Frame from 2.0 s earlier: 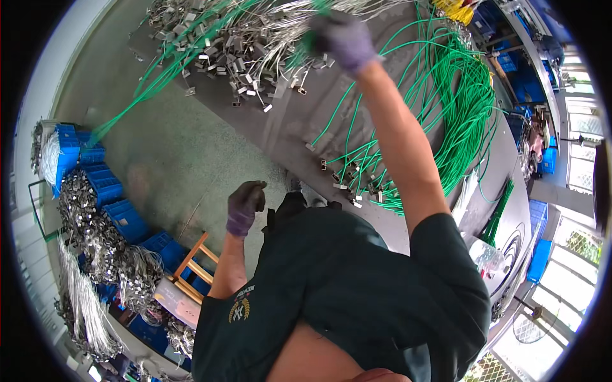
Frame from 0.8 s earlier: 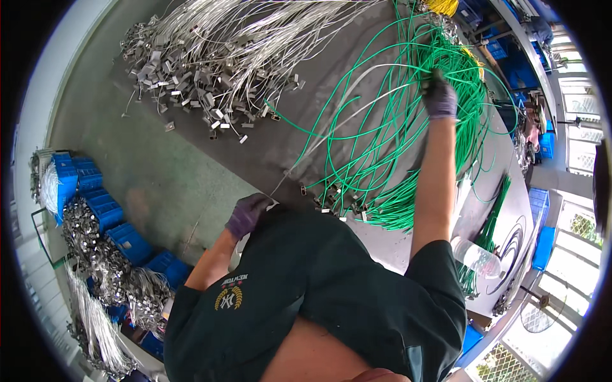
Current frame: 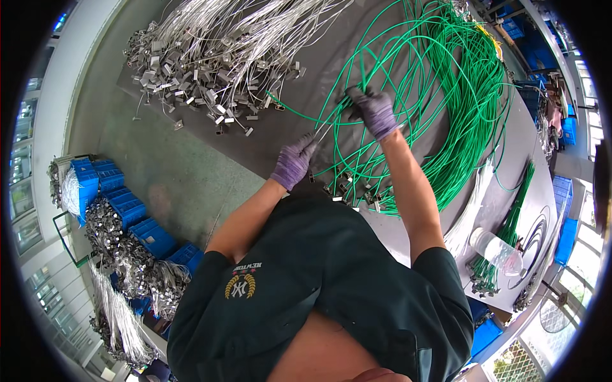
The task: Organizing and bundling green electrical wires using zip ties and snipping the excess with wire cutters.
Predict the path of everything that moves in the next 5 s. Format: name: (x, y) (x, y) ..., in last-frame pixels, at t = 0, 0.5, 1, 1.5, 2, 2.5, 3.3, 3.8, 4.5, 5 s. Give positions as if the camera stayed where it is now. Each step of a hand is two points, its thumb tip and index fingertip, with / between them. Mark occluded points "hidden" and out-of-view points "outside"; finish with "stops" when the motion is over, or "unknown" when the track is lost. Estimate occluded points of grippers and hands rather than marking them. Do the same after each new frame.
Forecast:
bunch of green wire sleeves: (375, 65) (365, 71) (360, 70) (384, 43) (345, 70) (359, 70) (343, 74) (324, 99) (320, 117) (307, 126)
silver wires with metal ends: (323, 130) (317, 142) (310, 150) (302, 145) (300, 146) (294, 140) (292, 156) (288, 157) (287, 171) (286, 165)
left hand: (315, 143)/(316, 138) (304, 161)/(307, 159) (294, 169)/(295, 165) (282, 172)/(284, 172) (289, 163)/(289, 160) (285, 158)/(286, 161) (284, 175)/(286, 175) (281, 172)/(288, 171) (284, 190)/(288, 165) (289, 173)/(279, 155)
right hand: (351, 90)/(348, 95) (340, 100)/(340, 106) (340, 98)/(339, 103) (360, 64)/(355, 67) (329, 96)/(326, 103) (343, 104)/(346, 101) (330, 102)/(332, 106) (314, 130)/(314, 135) (309, 145)/(309, 152) (294, 158)/(298, 163)

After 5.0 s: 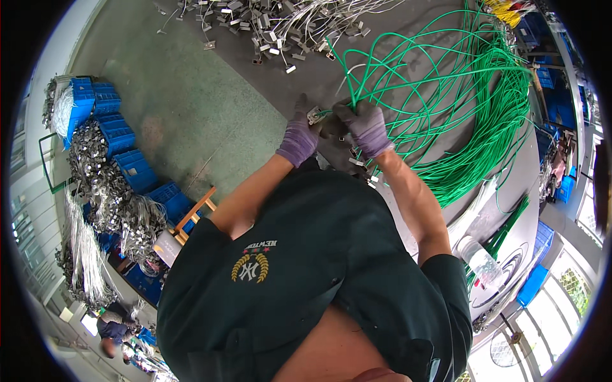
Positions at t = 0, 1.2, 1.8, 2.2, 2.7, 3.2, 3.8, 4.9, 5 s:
bunch of green wire sleeves: (363, 80) (392, 79) (387, 77) (362, 101) (350, 103) (355, 117) (357, 124) (411, 94) (410, 90)
silver wires with metal ends: (319, 115) (350, 127) (324, 154) (315, 169) (319, 171) (296, 186) (296, 188) (337, 173) (338, 173)
left hand: (319, 123)/(315, 102) (332, 138)/(333, 131) (310, 174)/(314, 170) (306, 189)/(309, 186) (323, 179)/(323, 190) (324, 175)/(310, 183) (329, 177)/(315, 180) (329, 188)/(330, 192) (329, 189)/(330, 193)
right hand: (341, 106)/(340, 114) (386, 109)/(378, 108) (375, 101)/(370, 96) (346, 123)/(339, 130) (338, 138)/(341, 138) (346, 143)/(338, 145) (351, 154)/(348, 153) (406, 110)/(391, 105) (404, 108)/(395, 105)

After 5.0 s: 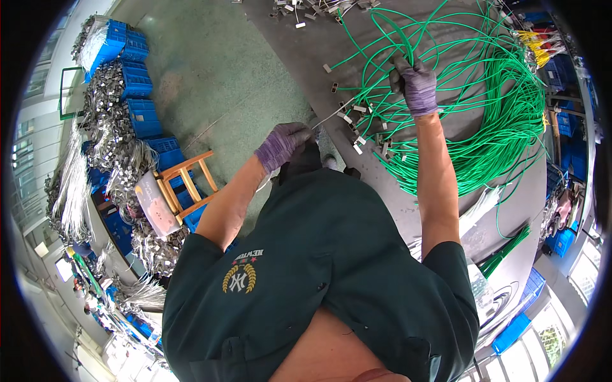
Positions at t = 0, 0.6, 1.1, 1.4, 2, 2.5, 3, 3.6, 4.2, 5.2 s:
bunch of green wire sleeves: (407, 46) (370, 66) (403, 38) (408, 31) (399, 34) (421, 53) (416, 55) (406, 75) (390, 74) (393, 72)
silver wires with metal ends: (323, 120) (310, 116) (334, 93) (344, 98) (328, 105) (351, 114) (325, 125) (344, 121) (347, 118) (334, 132)
left hand: (310, 134)/(311, 141) (308, 116)/(305, 119) (333, 100)/(331, 92) (342, 104)/(341, 102) (323, 112)/(321, 111) (344, 116)/(346, 113) (319, 131)/(323, 132) (342, 125)/(343, 126) (345, 122)/(344, 119) (322, 144)/(323, 142)
right hand: (400, 61)/(392, 60) (360, 81)/(350, 88) (393, 48)/(381, 46) (397, 41)/(386, 41) (395, 44)/(385, 44) (420, 67)/(416, 66) (407, 73)/(398, 74) (395, 90)/(390, 91) (380, 90)/(374, 95) (377, 88)/(378, 97)

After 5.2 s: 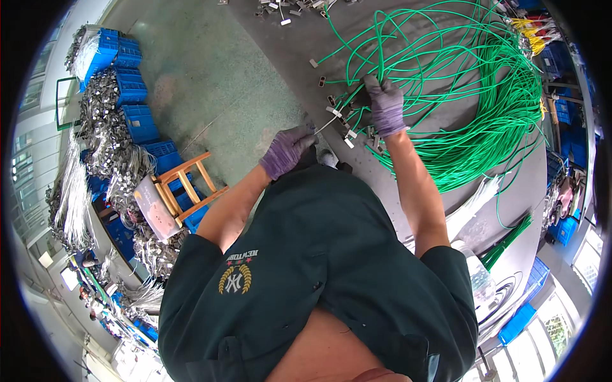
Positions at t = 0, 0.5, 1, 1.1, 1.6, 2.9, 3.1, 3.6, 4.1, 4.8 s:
bunch of green wire sleeves: (381, 63) (374, 66) (369, 63) (363, 69) (370, 70) (386, 53) (377, 62) (390, 57) (363, 71) (364, 58)
silver wires with metal ends: (323, 127) (321, 115) (328, 118) (329, 118) (328, 129) (328, 124) (328, 128) (331, 129) (324, 138) (334, 135)
left hand: (312, 140)/(313, 137) (317, 121)/(320, 126) (323, 127)/(325, 133) (324, 127)/(326, 133) (322, 142)/(321, 140) (321, 138)/(327, 136) (320, 139)/(328, 135) (324, 141)/(330, 134) (325, 139)/(322, 134) (330, 140)/(336, 156)
right hand: (365, 80)/(367, 89) (361, 86)/(354, 93) (347, 95)/(353, 99) (348, 92)/(352, 102) (355, 89)/(355, 101) (371, 62)/(364, 70) (363, 72)/(357, 81) (379, 64)/(369, 73) (357, 80)/(350, 94) (358, 66)/(349, 81)

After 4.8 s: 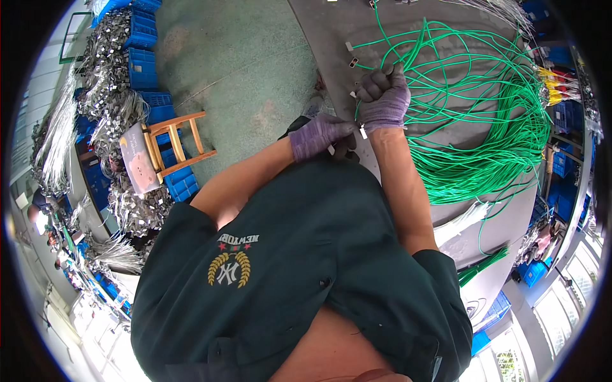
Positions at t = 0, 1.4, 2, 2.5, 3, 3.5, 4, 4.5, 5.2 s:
bunch of green wire sleeves: (409, 57) (370, 82) (372, 79) (389, 67) (376, 76) (402, 54) (392, 55) (411, 45) (405, 48)
silver wires with metal ends: (356, 120) (335, 110) (335, 108) (337, 108) (326, 110) (331, 111) (328, 114) (332, 111) (328, 118)
left hand: (352, 124)/(351, 143) (332, 97)/(332, 102) (332, 120)/(333, 114) (321, 111)/(328, 107) (315, 104)/(318, 95) (329, 103)/(334, 92) (322, 85)/(341, 96) (334, 95)/(344, 95) (325, 85)/(343, 107)
right hand: (400, 62)/(389, 74) (347, 103)/(346, 114) (351, 95)/(354, 111) (376, 80)/(368, 88) (352, 90)/(342, 99) (391, 59)/(383, 73) (384, 61)/(369, 73) (403, 49)/(390, 56) (400, 55)/(381, 49)

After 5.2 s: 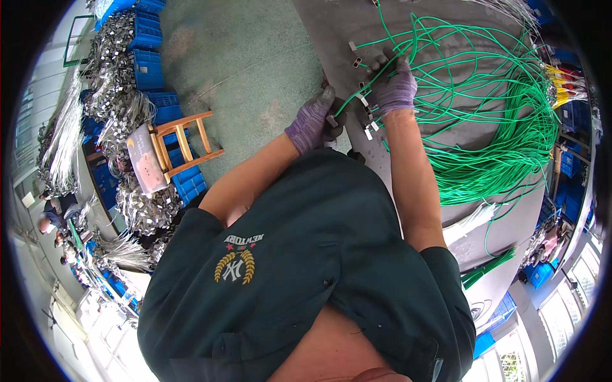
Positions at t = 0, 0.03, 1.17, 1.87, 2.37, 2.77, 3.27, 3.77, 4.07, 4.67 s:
bunch of green wire sleeves: (409, 48) (409, 48) (493, 38) (488, 167) hidden hidden hidden hidden hidden hidden
silver wires with metal ends: hidden hidden hidden hidden outside outside (424, 15) (295, 78) (274, 92) (285, 101)
bunch of green wire sleeves: hidden hidden hidden hidden (504, 160) (501, 166) (496, 113) (458, 54) (455, 55) (465, 59)
left hand: (328, 87)/(347, 108) (329, 87)/(347, 109) (312, 72)/(314, 65) (393, 70)/(388, 54) outside/(399, 5) (388, 21)/(384, 24) (340, 48)/(337, 44) (215, 200)/(213, 199) (216, 205)/(213, 198) (231, 213)/(235, 201)

